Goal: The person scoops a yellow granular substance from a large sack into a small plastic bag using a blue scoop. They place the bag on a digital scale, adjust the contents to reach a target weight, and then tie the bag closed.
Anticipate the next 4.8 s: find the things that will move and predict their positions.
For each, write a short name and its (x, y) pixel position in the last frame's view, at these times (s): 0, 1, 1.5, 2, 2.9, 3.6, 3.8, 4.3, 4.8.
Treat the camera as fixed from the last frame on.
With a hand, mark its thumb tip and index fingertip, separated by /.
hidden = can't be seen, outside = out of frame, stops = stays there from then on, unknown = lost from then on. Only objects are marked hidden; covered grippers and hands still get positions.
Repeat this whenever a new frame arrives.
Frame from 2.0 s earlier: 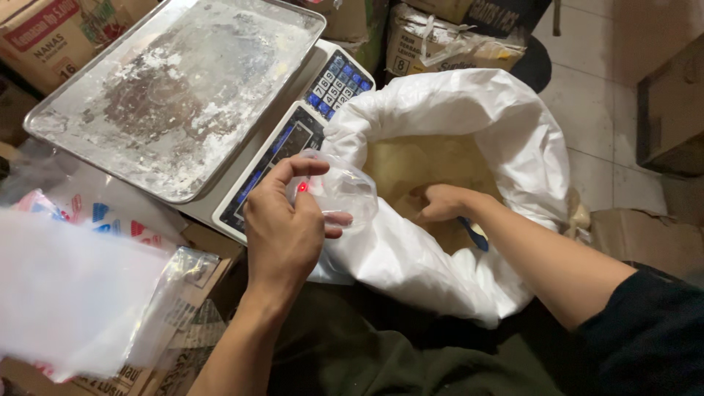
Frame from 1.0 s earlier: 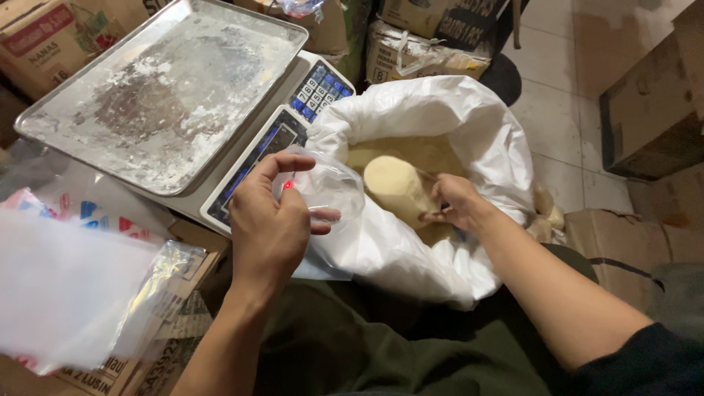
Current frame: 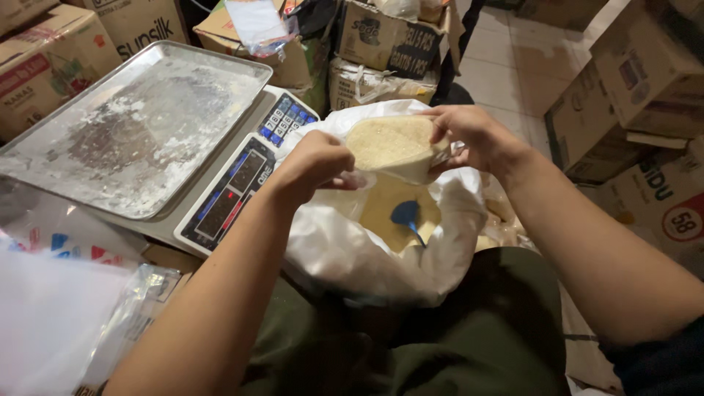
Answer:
small clear plastic bag: (343, 198) (354, 188) (359, 175) (390, 154) (402, 160) (401, 162) (397, 169) (370, 176) (354, 170)
clear plastic container: (396, 148) (421, 114) (435, 85) (455, 47) (467, 51) (466, 50) (456, 48) (465, 56) (403, 184)
left hand: (346, 163)/(353, 166) (376, 137)/(394, 134) (385, 103)/(393, 110) (395, 72)/(392, 84) (402, 90)/(408, 92) (401, 105)/(420, 77) (398, 104)/(416, 86) (364, 120)/(374, 87) (335, 130)/(351, 90)
right hand: (433, 138)/(414, 118) (414, 94)/(448, 63) (422, 57)/(462, 22) (433, 2)/(488, 0) (446, 3)/(506, 1) (438, 8)/outside (441, 12)/outside (464, 40)/outside (386, 205)/(390, 159)

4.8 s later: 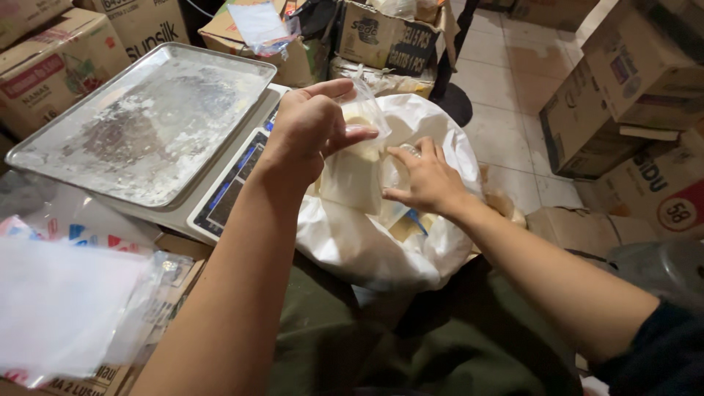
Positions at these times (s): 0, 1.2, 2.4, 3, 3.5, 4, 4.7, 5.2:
small clear plastic bag: (355, 160) (312, 111) (146, 65) (163, 115) (169, 111) (161, 115) (160, 125) (157, 123)
left hand: (337, 121)/(352, 84) outside (81, 35)/outside (160, 132)/(149, 108) (174, 133)/(163, 105) (149, 155)/(141, 127) (156, 169)/(155, 152) (157, 173)/(160, 157)
right hand: (387, 196)/(389, 152) outside outside (176, 109)/(168, 107) (195, 116)/(192, 109) (195, 129)/(198, 121) (355, 124)/(361, 106) (415, 208)/(425, 199)

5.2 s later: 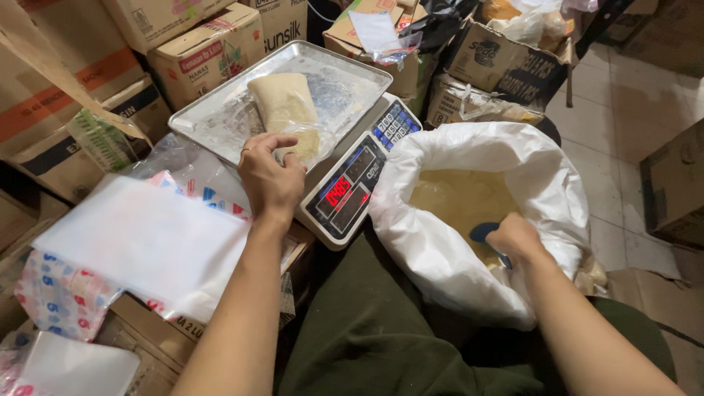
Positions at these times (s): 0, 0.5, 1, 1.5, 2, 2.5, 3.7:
blue plastic scoop: (487, 236) (482, 233) (482, 212) (500, 220) (452, 243) hidden (464, 160)
left hand: (287, 156)/(292, 144) (288, 151)/(296, 132) (483, 222)/(487, 206) (467, 264)/(461, 259) (454, 273)/(452, 273) (464, 261)/(457, 255) (401, 166)/(402, 146)
right hand: (496, 238)/(506, 232) (490, 254)/(490, 249) (494, 238)/(489, 246) (488, 243)/(499, 242) (471, 256)/(476, 258) (463, 255)/(459, 256) (506, 181)/(499, 194)

